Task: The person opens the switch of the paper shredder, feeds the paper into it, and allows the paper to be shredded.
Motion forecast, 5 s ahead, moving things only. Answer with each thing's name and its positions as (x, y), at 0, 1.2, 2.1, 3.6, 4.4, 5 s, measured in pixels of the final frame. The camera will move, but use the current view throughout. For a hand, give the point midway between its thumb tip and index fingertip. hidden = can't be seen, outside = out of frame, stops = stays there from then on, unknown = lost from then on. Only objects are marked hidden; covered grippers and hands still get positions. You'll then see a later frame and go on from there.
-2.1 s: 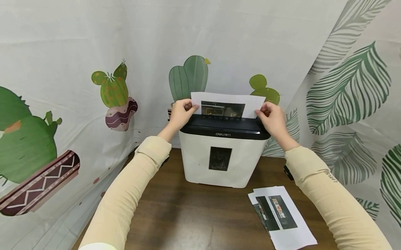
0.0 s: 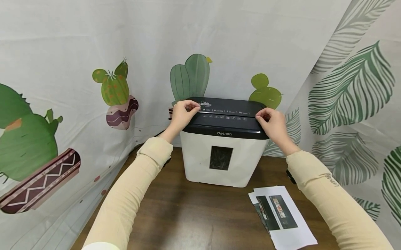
white paper sheet with colorful dark photos: (283, 216) (283, 216) (283, 216) (282, 215) (283, 213) (279, 208)
left hand: (201, 107) (211, 128) (229, 167) (256, 210) (251, 205) (246, 194)
right hand: (260, 116) (281, 135) (286, 169) (298, 210) (299, 203) (291, 194)

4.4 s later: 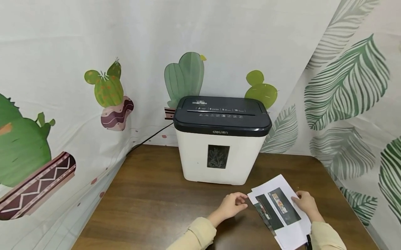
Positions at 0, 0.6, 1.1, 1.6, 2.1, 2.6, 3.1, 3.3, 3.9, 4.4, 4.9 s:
white paper sheet with colorful dark photos: (281, 210) (277, 205) (263, 202) (253, 203) (241, 199) (228, 193) (224, 188) (226, 188) (228, 188) (225, 188) (225, 184)
left hand: (249, 203) (244, 192) (244, 191) (240, 194) (229, 191) (214, 188) (208, 186) (209, 185) (212, 186) (208, 185) (207, 182)
right hand: (297, 199) (288, 191) (271, 188) (255, 187) (255, 190) (258, 191) (246, 192) (244, 191) (245, 189) stops

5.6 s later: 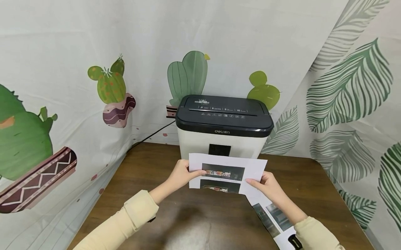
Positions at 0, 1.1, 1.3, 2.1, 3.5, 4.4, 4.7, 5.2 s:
white paper sheet with colorful dark photos: (226, 174) (224, 157) (225, 153) (226, 122) (229, 94) (226, 99) stops
left hand: (206, 171) (195, 155) (195, 150) (195, 119) (200, 91) (201, 97) (202, 99) (198, 97)
right hand: (248, 179) (253, 162) (255, 158) (261, 129) (265, 101) (259, 108) stops

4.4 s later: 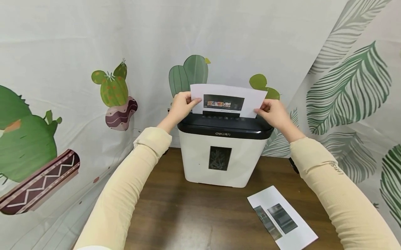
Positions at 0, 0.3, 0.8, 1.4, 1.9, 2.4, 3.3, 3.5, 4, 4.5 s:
white paper sheet with colorful dark photos: (227, 101) (227, 103) (226, 104) (226, 109) (226, 113) hidden hidden hidden hidden hidden
left hand: (202, 100) (203, 102) (199, 100) (201, 103) (203, 106) (203, 107) (213, 121) (219, 132) (232, 158) (242, 177)
right hand: (259, 110) (260, 105) (259, 108) (256, 111) (255, 113) (256, 114) (266, 122) (273, 128) (287, 152) (303, 180)

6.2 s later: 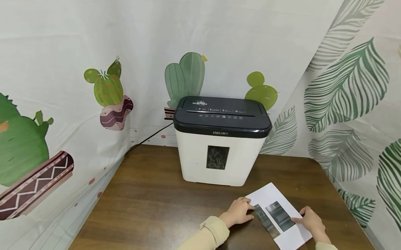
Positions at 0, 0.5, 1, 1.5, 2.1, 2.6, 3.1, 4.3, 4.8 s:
white paper sheet with gray-green photos: (278, 216) (277, 214) (276, 210) (263, 199) (249, 194) (233, 186) (223, 180) (229, 166) (229, 158)
left hand: (257, 214) (255, 205) (249, 194) (245, 193) (232, 192) (217, 187) (208, 184) (208, 168) (205, 160)

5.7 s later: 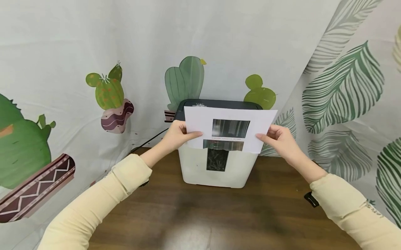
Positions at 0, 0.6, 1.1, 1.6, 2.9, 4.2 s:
white paper sheet with gray-green photos: (228, 129) (227, 105) (227, 97) (227, 97) (223, 101) (230, 95)
left hand: (202, 134) (200, 109) (201, 99) (203, 100) (200, 96) (226, 106)
right hand: (258, 134) (259, 112) (260, 107) (259, 105) (258, 103) (250, 106)

